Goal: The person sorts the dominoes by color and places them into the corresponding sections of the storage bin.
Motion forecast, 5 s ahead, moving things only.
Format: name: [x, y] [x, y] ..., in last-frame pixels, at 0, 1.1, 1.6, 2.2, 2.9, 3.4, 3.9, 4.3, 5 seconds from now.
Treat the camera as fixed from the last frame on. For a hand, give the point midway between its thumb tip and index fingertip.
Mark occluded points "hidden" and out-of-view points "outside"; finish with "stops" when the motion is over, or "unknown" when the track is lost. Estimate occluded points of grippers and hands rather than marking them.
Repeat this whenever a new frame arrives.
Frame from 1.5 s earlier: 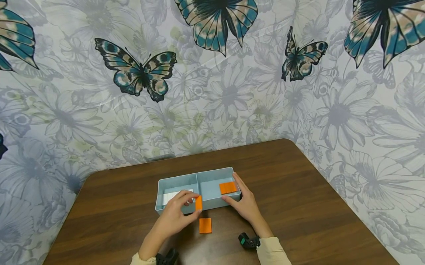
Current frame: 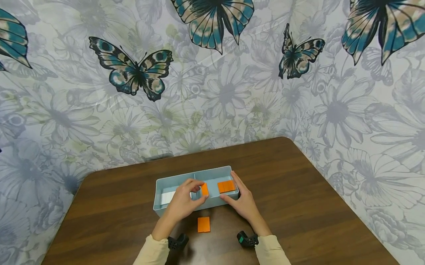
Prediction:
orange domino: [205, 190] [212, 186] [213, 186] [213, 187] stops
left hand: [206, 193] [212, 189] [213, 188] [214, 190] stops

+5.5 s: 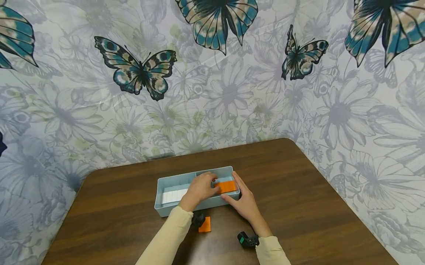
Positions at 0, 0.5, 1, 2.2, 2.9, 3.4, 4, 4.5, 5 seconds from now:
left hand: [219, 185] [217, 181] [214, 181] [207, 199] [206, 220] [204, 227] stops

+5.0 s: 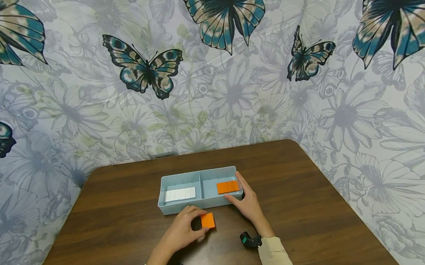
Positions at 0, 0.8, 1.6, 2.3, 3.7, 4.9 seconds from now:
pair of orange dominoes: [208, 221] [209, 207] [210, 193] [214, 188] stops
left hand: [207, 223] [207, 210] [208, 196] [213, 191] stops

